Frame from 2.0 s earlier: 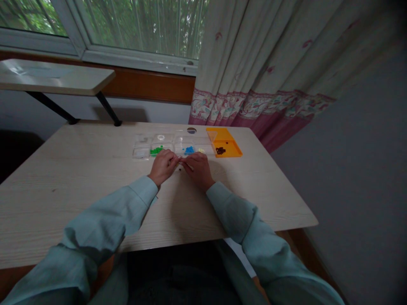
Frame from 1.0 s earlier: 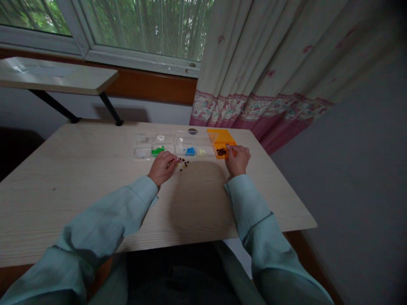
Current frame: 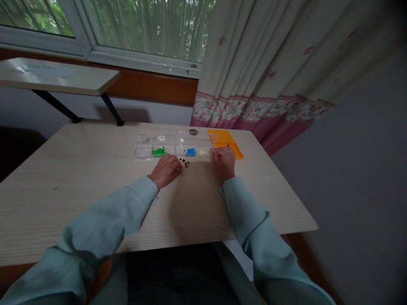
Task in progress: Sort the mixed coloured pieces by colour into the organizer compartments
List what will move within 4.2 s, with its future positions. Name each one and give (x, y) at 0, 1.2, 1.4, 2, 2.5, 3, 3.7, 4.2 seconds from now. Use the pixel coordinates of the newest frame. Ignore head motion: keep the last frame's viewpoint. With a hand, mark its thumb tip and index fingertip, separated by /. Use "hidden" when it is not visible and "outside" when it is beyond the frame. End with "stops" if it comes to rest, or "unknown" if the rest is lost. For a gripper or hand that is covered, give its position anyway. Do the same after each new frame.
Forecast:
left hand: (182, 169)/(181, 169) (179, 161)/(178, 166) (179, 160)/(178, 166) (180, 161)/(178, 168) (176, 157)/(180, 161) (179, 162)/(183, 160) (182, 165)/(187, 162) (182, 164)/(184, 163)
right hand: (214, 151)/(211, 151) (182, 168)/(179, 166) (182, 167)/(178, 166) (181, 167)/(178, 164) (207, 150)/(207, 151) (229, 147)/(228, 150) (209, 150)/(206, 153) (206, 152)/(204, 155)

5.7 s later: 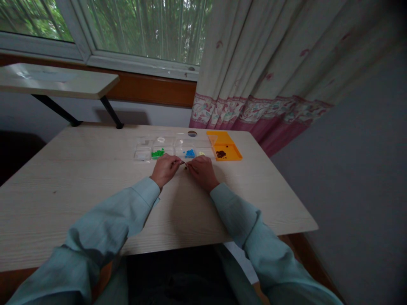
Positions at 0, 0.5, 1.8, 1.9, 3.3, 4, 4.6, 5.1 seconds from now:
left hand: (181, 162)/(181, 163) (181, 162)/(181, 163) (177, 156)/(180, 162) (177, 157)/(180, 161) (187, 170)/(186, 166) (182, 166)/(185, 164) (184, 168)/(184, 166) (182, 160)/(179, 162)
right hand: (188, 165)/(187, 167) (187, 166)/(186, 166) (212, 150)/(209, 149) (222, 149)/(220, 150) (213, 151)/(211, 151) (213, 151)/(210, 151) (212, 151)/(210, 152) (195, 159)/(194, 158)

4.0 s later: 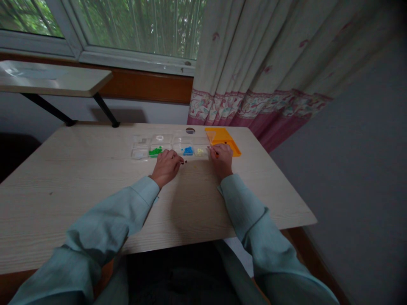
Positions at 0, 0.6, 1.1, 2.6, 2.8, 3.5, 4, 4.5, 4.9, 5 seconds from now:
right hand: (211, 148)/(208, 148) (211, 147)/(208, 149) (194, 156)/(192, 155) (222, 147)/(220, 148) (221, 146)/(219, 147) (213, 148)/(211, 149) (185, 162)/(185, 159) (181, 164)/(181, 163) (181, 163)/(182, 164) (188, 158)/(187, 159)

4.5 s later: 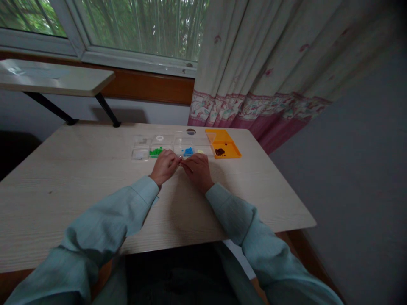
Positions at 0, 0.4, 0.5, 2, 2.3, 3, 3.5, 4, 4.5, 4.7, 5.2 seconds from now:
left hand: (182, 158)/(178, 165) (182, 158)/(179, 165) (182, 159)/(182, 163) (182, 165)/(182, 163) (181, 165)/(180, 163) (181, 161)/(181, 157) (181, 160)/(181, 156) (180, 160)/(182, 157) (184, 168)/(183, 165) (183, 166)/(182, 166) (181, 157)/(177, 162)
right hand: (181, 164)/(181, 164) (182, 163)/(182, 164) (188, 159)/(187, 160) (213, 148)/(210, 150) (208, 150)/(206, 151) (184, 165)/(182, 157) (183, 164)/(183, 163) (197, 154)/(196, 155) (225, 149)/(224, 151) (226, 150)/(223, 150) (189, 161)/(187, 158)

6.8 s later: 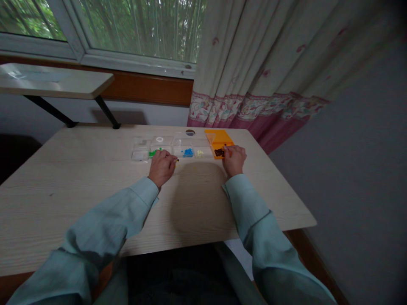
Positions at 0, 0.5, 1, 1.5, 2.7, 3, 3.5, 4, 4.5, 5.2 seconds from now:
left hand: (176, 161)/(177, 159) (176, 162)/(179, 162) (179, 163)/(178, 163) (179, 159)/(177, 161) (179, 160)/(180, 163) (177, 158)/(178, 162) (175, 156)/(176, 161) (167, 167)/(169, 163) (174, 172)/(176, 164) (176, 170)/(178, 166)
right hand: (227, 148)/(225, 148) (223, 148)/(221, 149) (219, 149)/(217, 149) (204, 153)/(202, 153) (182, 163)/(180, 162) (202, 153)/(200, 153) (225, 148)/(223, 149) (204, 159)/(199, 159) (194, 167)/(191, 169) (182, 166)/(178, 165)

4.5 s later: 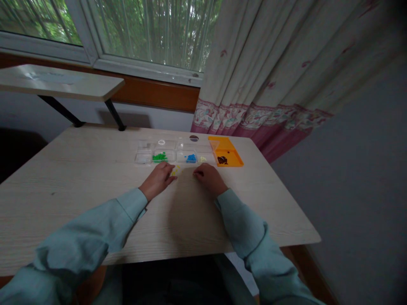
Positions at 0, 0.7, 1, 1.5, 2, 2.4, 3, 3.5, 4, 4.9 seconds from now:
small translucent white pieces: hidden hidden hidden (170, 173) (172, 174) (172, 174) (173, 173) (173, 173) (169, 163) (145, 154)
left hand: (176, 177)/(178, 169) (178, 176)/(180, 171) (174, 176)/(176, 170) (172, 174)/(174, 170) (174, 175)/(174, 173) (174, 175)/(173, 175) (173, 172)/(173, 173) (173, 173)/(173, 174) (167, 163)/(165, 165) (144, 153)/(143, 155)
right hand: (196, 173)/(194, 175) (185, 171)/(180, 170) (189, 174)/(185, 173) (186, 173)/(183, 172) (186, 172)/(182, 171) (185, 172)/(182, 171) (186, 172)/(182, 171) (186, 172)/(182, 172) (186, 172)/(183, 172) (180, 176)/(176, 171)

